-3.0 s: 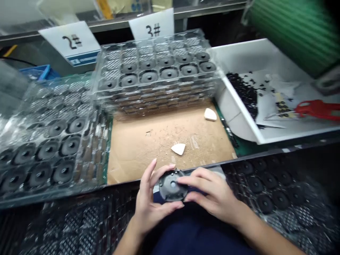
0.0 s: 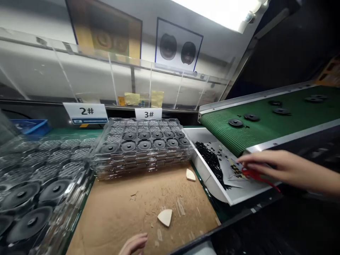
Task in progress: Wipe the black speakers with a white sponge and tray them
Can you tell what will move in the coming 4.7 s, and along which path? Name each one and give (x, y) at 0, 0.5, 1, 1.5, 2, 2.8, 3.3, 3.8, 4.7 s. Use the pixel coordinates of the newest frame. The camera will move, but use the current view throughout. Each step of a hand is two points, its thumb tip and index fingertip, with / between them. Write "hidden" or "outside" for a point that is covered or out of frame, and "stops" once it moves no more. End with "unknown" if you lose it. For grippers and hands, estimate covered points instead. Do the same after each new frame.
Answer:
black speaker: (235, 123) (236, 122) (195, 191) (188, 233) (181, 251) outside (163, 253) (134, 244) outside
white wedge sponge: (165, 217) (165, 217) (165, 217) (165, 217) (165, 217) (165, 217) (165, 217) (168, 218) (160, 239)
right hand: (249, 166)/(236, 162) (228, 111)/(232, 113) (191, 198)/(176, 177) (186, 245)/(172, 215) outside/(169, 231) outside/(161, 234) outside/(151, 232) (166, 227)/(160, 217) (160, 240)/(150, 246)

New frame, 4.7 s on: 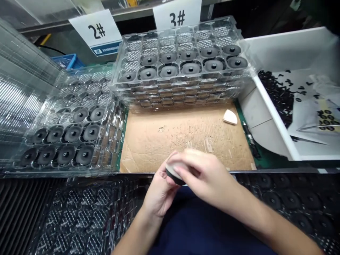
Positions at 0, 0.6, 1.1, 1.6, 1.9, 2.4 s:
black speaker: (175, 175) (179, 173) (182, 177) (170, 180) (164, 171) (167, 168)
white wedge sponge: (174, 170) (188, 190) (181, 156) (168, 156) (194, 162) (196, 149)
left hand: (176, 178)/(178, 159) (178, 183)/(180, 156) (182, 181)/(182, 157) (160, 189)/(175, 161) (145, 180)/(167, 155) (157, 176)/(168, 155)
right hand: (174, 170)/(164, 172) (182, 180)/(171, 182) (193, 170)/(178, 169) (176, 162)/(164, 159) (195, 159)/(190, 157) (192, 154)/(187, 144)

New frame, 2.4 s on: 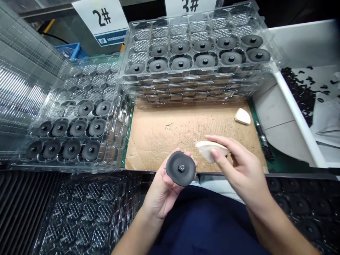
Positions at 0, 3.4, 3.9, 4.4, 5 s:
black speaker: (181, 169) (183, 170) (185, 173) (187, 176) (179, 169)
white wedge sponge: (210, 149) (190, 180) (195, 164) (198, 143) (172, 177)
left hand: (171, 178)/(180, 154) (190, 184)/(181, 155) unknown
right hand: (206, 154)/(200, 143) (187, 179)/(172, 175) (206, 179)/(186, 173) (206, 147)/(191, 143) (185, 187)/(169, 176)

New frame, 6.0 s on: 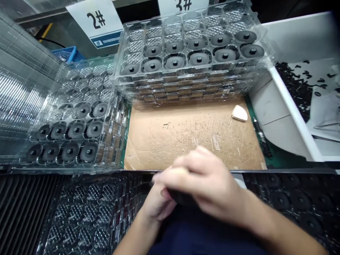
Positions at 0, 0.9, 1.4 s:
black speaker: (178, 176) (176, 175) (188, 182)
white wedge sponge: (158, 178) (196, 155) (199, 157)
right hand: (181, 175)/(162, 178) (205, 159)/(196, 159) (211, 171)/(206, 167)

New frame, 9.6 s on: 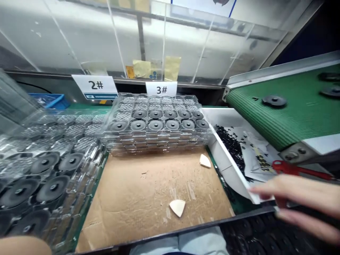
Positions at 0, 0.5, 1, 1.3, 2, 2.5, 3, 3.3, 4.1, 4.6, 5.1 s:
black speaker: (274, 101) (272, 101) (228, 194) (187, 248) (143, 228) (155, 227) (165, 223) (169, 227) (167, 246) outside (175, 236)
white wedge sponge: (177, 207) (177, 207) (177, 207) (177, 207) (176, 219) (157, 220) (195, 234) (190, 235) (185, 211) (183, 205) (183, 205)

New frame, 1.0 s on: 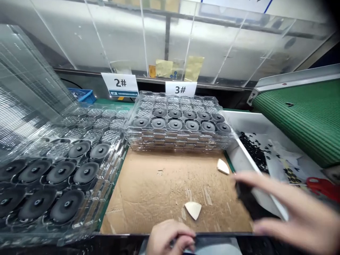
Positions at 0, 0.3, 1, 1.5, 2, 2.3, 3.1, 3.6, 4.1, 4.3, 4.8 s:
black speaker: (251, 203) (202, 250) (158, 221) (172, 222) (184, 220) (188, 225) (182, 243) outside (190, 235) (183, 222) (182, 227)
white wedge sponge: (193, 210) (193, 210) (189, 219) (180, 215) (214, 237) (207, 237) (199, 212) (197, 206) (197, 206) (197, 205) (196, 231)
left hand: (195, 245)/(201, 228) outside (145, 227)/(152, 205) (183, 226)/(176, 201) (194, 234)/(186, 197) (198, 238)/(193, 201) (172, 215)/(202, 229) (180, 217)/(207, 252) (182, 218)/(197, 216) (182, 221)/(187, 207) (193, 236)/(188, 212)
right hand: (253, 207)/(236, 168) outside/(180, 230) (189, 217)/(186, 212) (185, 224)/(170, 215) (215, 238)/(206, 226) (207, 239)/(198, 225) (201, 213)/(195, 205) (199, 207)/(194, 199) (199, 208)/(194, 200) (199, 205)/(194, 198) (198, 235)/(183, 227)

